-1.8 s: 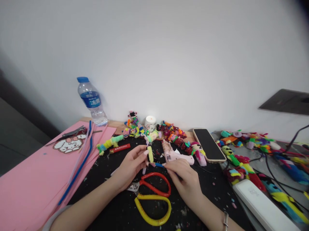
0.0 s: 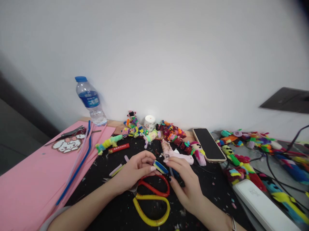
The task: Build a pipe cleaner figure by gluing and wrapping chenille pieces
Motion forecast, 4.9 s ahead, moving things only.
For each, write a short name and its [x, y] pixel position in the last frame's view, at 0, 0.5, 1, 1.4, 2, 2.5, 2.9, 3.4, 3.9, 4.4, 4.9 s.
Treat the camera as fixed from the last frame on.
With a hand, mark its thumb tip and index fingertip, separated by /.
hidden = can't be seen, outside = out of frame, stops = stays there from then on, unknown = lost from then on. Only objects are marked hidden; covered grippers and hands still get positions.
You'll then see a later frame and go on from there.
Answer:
pink hot glue gun: [172, 155] [172, 155] [172, 155] [172, 155] [172, 155] [170, 156] [175, 155] [172, 164] [172, 164] [174, 160] [173, 163]
yellow and black pipe cleaner bundle: [160, 169] [162, 171] [162, 170] [161, 170] [161, 169] [152, 153] stops
short blue pipe cleaner piece: [161, 167] [162, 170] [162, 172] [161, 172] [160, 171] [153, 155] [151, 154] [149, 157] stops
left hand: [156, 168]/[155, 160] [159, 178]/[158, 165] [158, 172]/[157, 164] [159, 173]/[157, 165] [159, 175]/[158, 165] [151, 157]/[148, 151] [149, 155]/[147, 149] [147, 159]/[148, 152] [148, 159]/[149, 153] [146, 156]/[147, 151] [145, 157]/[148, 152]
right hand: [172, 176]/[166, 164] [170, 172]/[164, 167] [171, 172]/[164, 164] [170, 171]/[164, 167] [170, 171]/[164, 166] [181, 163]/[174, 150] [176, 159]/[175, 152] [169, 167]/[171, 168] [170, 167]/[171, 168] [172, 164]/[173, 165] [170, 166]/[174, 169]

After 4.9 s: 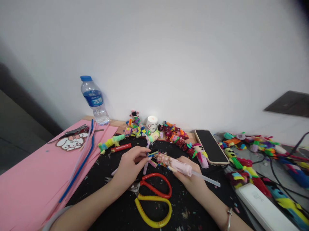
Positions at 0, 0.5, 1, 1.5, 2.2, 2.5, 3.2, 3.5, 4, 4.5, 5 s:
pink hot glue gun: [175, 164] [175, 163] [175, 164] [175, 163] [175, 156] [172, 161] [172, 158] stops
yellow and black pipe cleaner bundle: [153, 154] [152, 155] [151, 155] [152, 155] [147, 145] [147, 145] [149, 149] [152, 152] [154, 152] [153, 151] [158, 157]
short blue pipe cleaner piece: [152, 156] [151, 157] [151, 157] [152, 156] [148, 145] [147, 145] [149, 148] [152, 151] [154, 151] [154, 153] [158, 159]
short lilac pipe cleaner piece: [146, 168] [146, 168] [146, 168] [146, 168] [146, 168] [146, 168] [146, 168] [147, 169] [149, 169] [161, 168] [165, 166]
left hand: [148, 158]/[150, 152] [148, 158]/[151, 153] [149, 159]/[151, 154] [148, 159]/[151, 154] [145, 147]/[142, 143] [145, 147]/[142, 143] [147, 150]/[145, 146] [150, 153]/[147, 148] [150, 154]/[148, 149] [151, 155]/[149, 148] [153, 161]/[155, 154]
right hand: [173, 167]/[177, 171] [173, 167]/[175, 169] [173, 166]/[175, 170] [173, 167]/[175, 169] [178, 162]/[177, 154] [182, 168]/[176, 155] [160, 196]/[151, 176] [156, 196]/[149, 173] [160, 189]/[152, 170] [169, 173]/[165, 175] [175, 172]/[168, 168]

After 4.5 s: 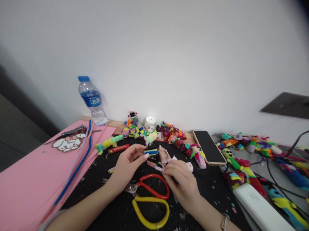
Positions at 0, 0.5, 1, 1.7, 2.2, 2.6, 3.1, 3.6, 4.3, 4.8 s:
yellow and black pipe cleaner bundle: [151, 151] [156, 158] [160, 164] [160, 171] [161, 168] [161, 170] [164, 171] [163, 172] [164, 173] [162, 175]
short blue pipe cleaner piece: [152, 153] [156, 160] [157, 165] [160, 172] [162, 168] [163, 171] [164, 172] [163, 173] [164, 173] [162, 174]
left hand: [149, 156]/[146, 149] [150, 161]/[152, 155] [154, 168]/[159, 163] [153, 173]/[160, 170] [156, 169]/[156, 163] [157, 171]/[155, 165] [158, 172]/[157, 166] [158, 173]/[158, 169] [157, 171]/[157, 168] [157, 172]/[157, 174]
right hand: [167, 173]/[163, 176] [173, 172]/[166, 169] [172, 171]/[166, 173] [171, 172]/[167, 175] [170, 175]/[167, 165] [171, 173]/[166, 169] [170, 174]/[165, 168] [172, 175]/[166, 171] [172, 175]/[168, 171] [172, 174]/[169, 175]

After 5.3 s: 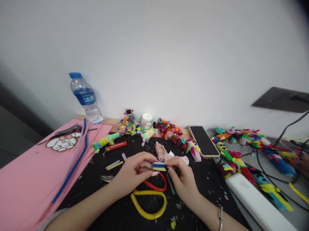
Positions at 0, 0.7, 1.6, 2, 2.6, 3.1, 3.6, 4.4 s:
yellow and black pipe cleaner bundle: [159, 167] [159, 167] [159, 165] [159, 167] [159, 166] [159, 167] [158, 168] [145, 150]
short blue pipe cleaner piece: [159, 166] [159, 165] hidden hidden [159, 170] [159, 168] [158, 168] [145, 149]
short lilac pipe cleaner piece: [159, 163] hidden hidden hidden [157, 168] [159, 164] [158, 165] [143, 152]
left hand: [156, 173]/[157, 163] [153, 169]/[156, 166] [154, 170]/[157, 165] [153, 170]/[156, 166] [153, 171]/[158, 162] [155, 169]/[156, 163] [154, 171]/[156, 165] [142, 146]/[145, 142]
right hand: [169, 167]/[166, 167] [167, 169]/[165, 165] [166, 170]/[164, 166] [165, 170]/[162, 167] [166, 168]/[164, 164] [164, 172]/[162, 164] [163, 171]/[161, 167] [174, 166]/[168, 154]

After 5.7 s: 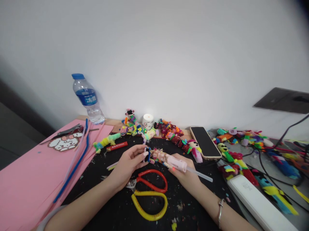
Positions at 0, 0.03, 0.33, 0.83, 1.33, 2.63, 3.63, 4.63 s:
pink hot glue gun: [171, 161] [171, 161] [169, 162] [168, 164] [171, 160] [164, 154] [167, 152] [167, 152]
yellow and black pipe cleaner bundle: [147, 155] [147, 155] [147, 153] [146, 152] [147, 154] [153, 159] [163, 171] [161, 172]
short blue pipe cleaner piece: [149, 155] [149, 155] [148, 153] [147, 152] [148, 154] [154, 159] [164, 171] [162, 172]
short lilac pipe cleaner piece: [146, 154] [146, 154] [144, 152] [143, 151] [145, 154] [150, 160] [159, 171] [157, 171]
left hand: [148, 153]/[148, 148] [148, 153]/[148, 148] [147, 151]/[146, 146] [146, 149]/[145, 145] [147, 151]/[147, 147] [150, 155]/[149, 151] [130, 148]/[125, 151] [155, 163]/[151, 161]
right hand: [168, 165]/[169, 166] [167, 165]/[169, 166] [166, 166]/[169, 168] [165, 167]/[169, 169] [169, 166]/[174, 169] [168, 168]/[167, 151] [163, 179]/[162, 162] [162, 180]/[160, 162]

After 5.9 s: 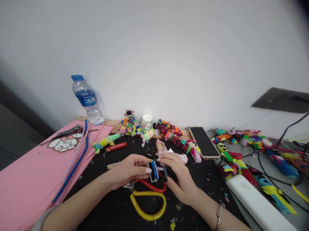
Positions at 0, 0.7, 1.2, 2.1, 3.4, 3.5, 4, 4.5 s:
pink hot glue gun: [164, 151] [164, 151] [164, 151] [164, 151] [164, 151] [164, 151] [164, 156] [169, 160]
yellow and black pipe cleaner bundle: [154, 171] [154, 170] [154, 171] [153, 170] [150, 160] [149, 158] [147, 156] [145, 154]
short blue pipe cleaner piece: [155, 170] [156, 169] [156, 171] hidden hidden hidden [147, 156] [146, 154]
short lilac pipe cleaner piece: [151, 174] [151, 172] [151, 173] [151, 173] [148, 160] [147, 158] [145, 156] [144, 153]
short lilac pipe cleaner piece: [159, 169] [159, 163] [158, 166] [155, 169] [151, 160] [150, 157] [149, 156] [147, 153]
left hand: [154, 173]/[158, 167] [154, 170]/[154, 167] [154, 171]/[154, 168] [154, 170]/[154, 167] [151, 159]/[153, 152] [150, 157]/[152, 149] [148, 154]/[151, 147] [146, 152]/[149, 148]
right hand: [165, 178]/[159, 163] [168, 168]/[163, 166] [166, 175]/[159, 170] [164, 177]/[157, 173] [167, 176]/[159, 164] [171, 168]/[163, 155] [170, 159]/[169, 149] [166, 164]/[166, 160]

